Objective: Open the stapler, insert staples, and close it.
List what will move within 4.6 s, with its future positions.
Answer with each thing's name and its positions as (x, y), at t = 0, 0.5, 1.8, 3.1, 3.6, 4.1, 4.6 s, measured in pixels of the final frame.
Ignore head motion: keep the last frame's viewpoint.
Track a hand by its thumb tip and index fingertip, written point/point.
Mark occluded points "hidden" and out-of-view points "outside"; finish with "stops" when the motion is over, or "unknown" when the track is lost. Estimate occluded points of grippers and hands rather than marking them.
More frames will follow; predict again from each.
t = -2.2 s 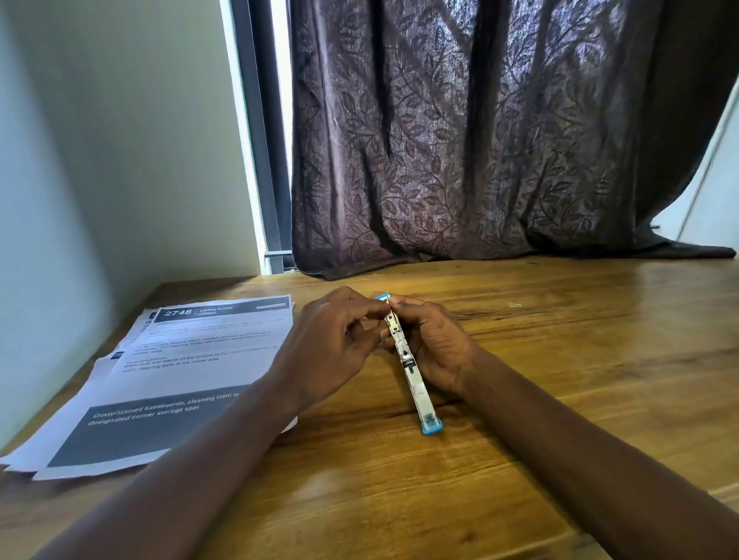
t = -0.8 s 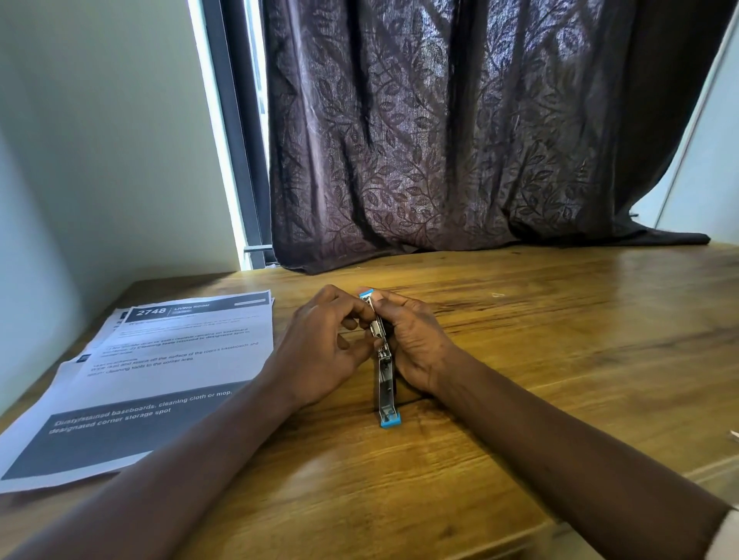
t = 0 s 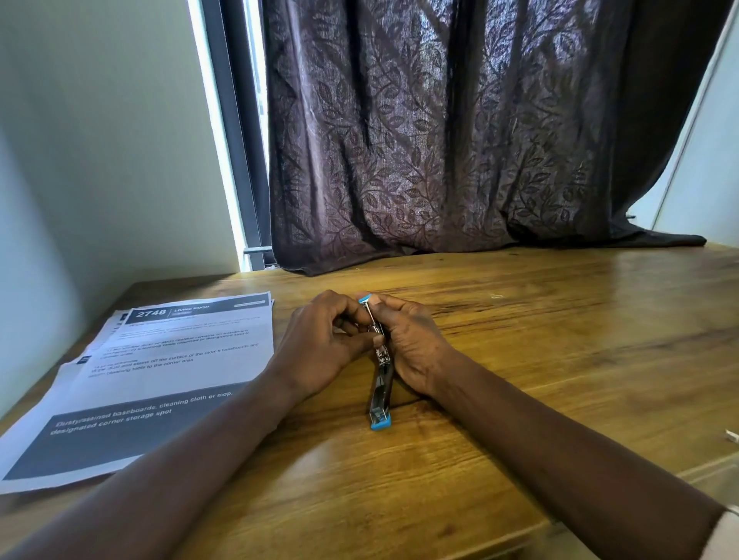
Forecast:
small metal stapler with blue tips: (381, 357) (384, 354) (385, 355) (388, 358) (383, 359) (366, 358) (364, 362)
strip of staples: hidden hidden hidden (312, 356) (335, 338) (359, 319) (359, 322)
left hand: (379, 341)/(368, 329) (378, 334)/(376, 302) (387, 344)/(377, 318) (326, 335)/(304, 331) (319, 356)/(307, 354) (354, 327)/(358, 312) (351, 327)/(359, 314)

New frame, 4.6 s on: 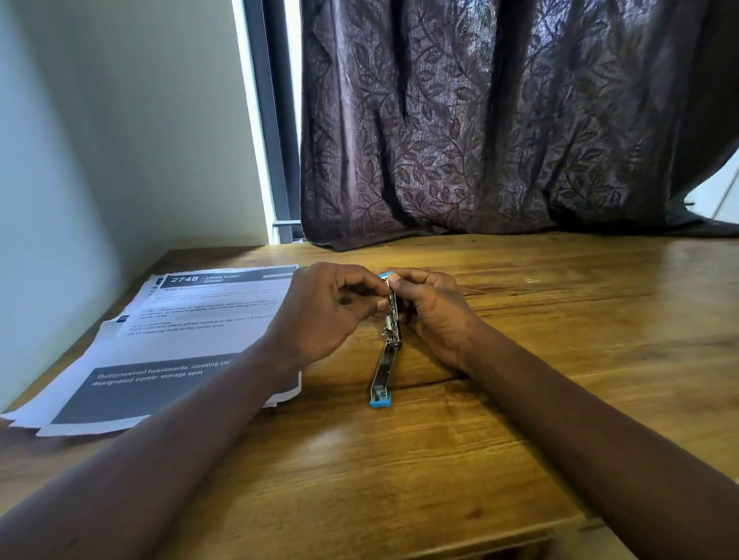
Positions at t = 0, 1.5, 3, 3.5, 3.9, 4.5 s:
small metal stapler with blue tips: (391, 339) (386, 343) (387, 320) (383, 309) (340, 278) (374, 285)
left hand: (381, 303)/(390, 290) (382, 303)/(373, 290) (344, 259)/(356, 286) (360, 269)/(358, 274) (334, 256)/(318, 257) (372, 279)/(354, 246)
right hand: (386, 279)/(376, 278) (382, 281)/(368, 280) (371, 294)/(361, 290) (374, 284)/(367, 287) (386, 309)/(371, 277) (391, 277)/(380, 274)

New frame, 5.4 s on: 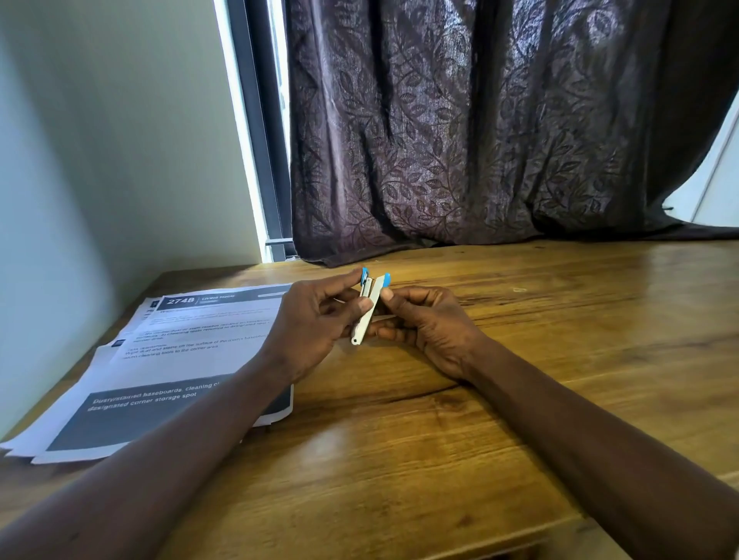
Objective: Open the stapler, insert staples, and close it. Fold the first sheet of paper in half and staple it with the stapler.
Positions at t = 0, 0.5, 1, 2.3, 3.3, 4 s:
small metal stapler with blue tips: (367, 307) (370, 310) (403, 304) (409, 320) stops
printed paper sheet headed 2748: (186, 358) (186, 358) (186, 358) (212, 333) (296, 291) (295, 264)
left hand: (364, 303)/(360, 266) (367, 300)/(357, 268) (262, 282)/(251, 272) (125, 366)/(83, 296) (209, 275)/(220, 252) (217, 265)/(213, 245)
right hand: (382, 292)/(369, 297) (373, 291)/(367, 302) (402, 299)/(415, 314) (279, 297)/(285, 257) (336, 253)/(335, 240) (341, 248)/(341, 230)

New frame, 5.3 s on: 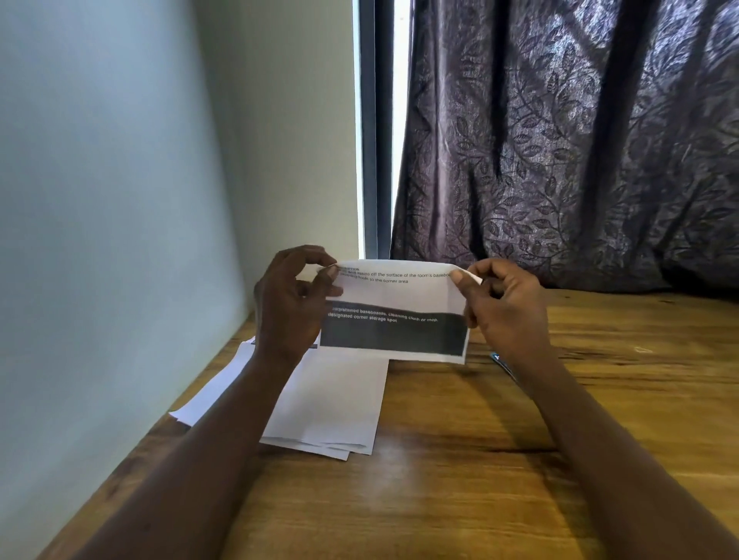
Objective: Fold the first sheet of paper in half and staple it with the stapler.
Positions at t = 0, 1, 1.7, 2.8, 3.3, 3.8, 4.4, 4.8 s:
printed paper sheet headed 2748: (396, 308) (409, 259) (425, 293) (407, 349) (408, 367) (401, 379) (401, 408) (399, 414)
left hand: (333, 267)/(330, 265) (345, 286)/(330, 278) (345, 309)/(343, 303) (335, 328)/(352, 291) (361, 323)/(365, 312) (357, 331)/(359, 324) (360, 367)/(365, 356) (362, 372)/(366, 361)
right hand: (459, 271)/(464, 279) (466, 295)/(470, 279) (482, 276)/(486, 267) (450, 309)/(448, 293) (444, 323)/(432, 303) (434, 331)/(432, 323) (439, 371)/(431, 361) (435, 374)/(426, 366)

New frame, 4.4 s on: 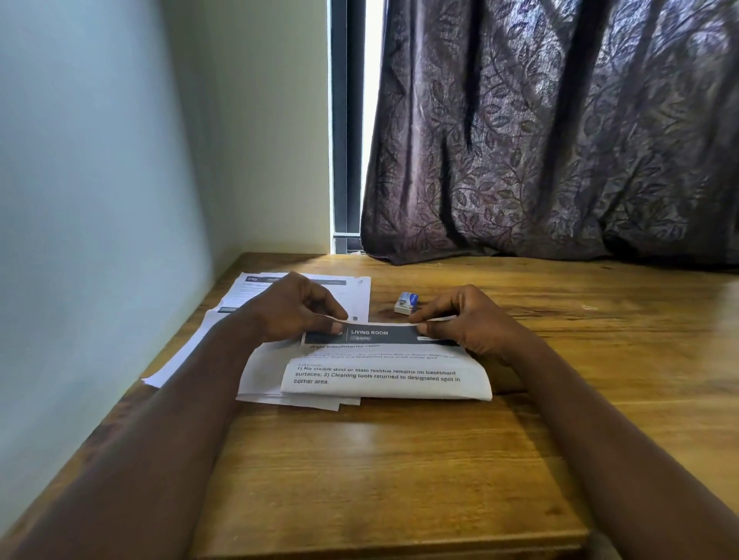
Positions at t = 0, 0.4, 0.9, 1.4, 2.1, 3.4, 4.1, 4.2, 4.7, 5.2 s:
small metal stapler with blue tips: (487, 323) (487, 323) (487, 323) (487, 323) (487, 323) (485, 315) (390, 283) (361, 275) (340, 282) (291, 289)
printed paper sheet headed 2748: (387, 361) (383, 367) (381, 371) (370, 369) (416, 378) (401, 370) (386, 364) (386, 364) (386, 364) (378, 359)
left hand: (341, 328)/(346, 317) (343, 332)/(346, 323) (357, 334)/(343, 322) (456, 307)/(421, 294) (397, 354)/(377, 316) (386, 354)/(360, 319) (380, 306)/(357, 281) (367, 297)/(353, 272) (350, 289)/(352, 274) (303, 283)/(298, 287)
right hand: (418, 328)/(411, 319) (413, 332)/(405, 325) (392, 352)/(408, 324) (394, 380)/(403, 323) (417, 356)/(416, 325) (478, 322)/(498, 299) (383, 274)/(376, 279) (360, 276)/(343, 280) (363, 281)/(356, 264) (338, 331)/(365, 309)

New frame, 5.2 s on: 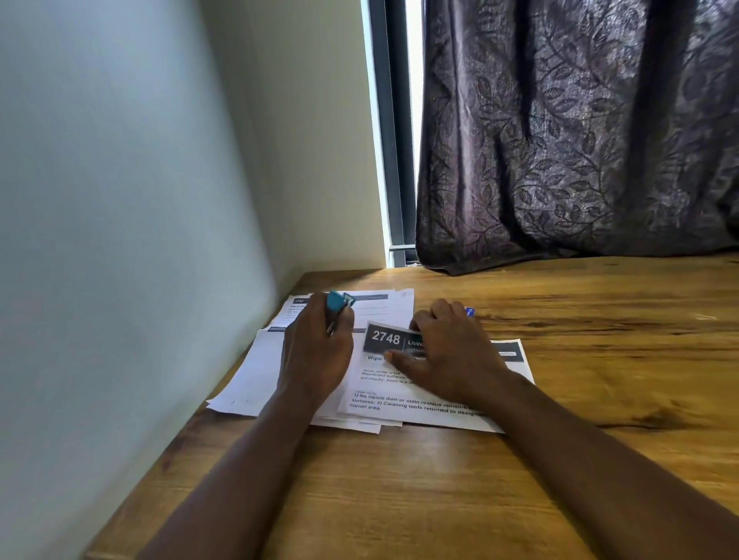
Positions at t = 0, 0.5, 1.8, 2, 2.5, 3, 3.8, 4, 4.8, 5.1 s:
small metal stapler with blue tips: (336, 311) (352, 311) (366, 335) (371, 343) (376, 343) (375, 347) (367, 338) (366, 337) (383, 362) (382, 353)
printed paper sheet headed 2748: (421, 383) (439, 384) (494, 373) (500, 383) (494, 375) (492, 379) (466, 426) (477, 415) (477, 412) (486, 405)
left hand: (346, 305)/(342, 309) (361, 308)/(368, 312) (389, 341)/(377, 315) (394, 353)/(385, 327) (399, 349)/(392, 334) (393, 354)/(394, 336) (395, 361)/(384, 331) (389, 343)/(384, 332) (395, 353)/(387, 368) (401, 353)/(396, 344)
right hand: (383, 352)/(413, 328) (407, 313)/(407, 311) (414, 321)/(403, 315) (412, 322)/(408, 322) (410, 324)/(399, 318) (401, 348)/(388, 324) (410, 340)/(395, 328) (418, 330)/(399, 325) (407, 331)/(383, 322) (412, 329)/(385, 310)

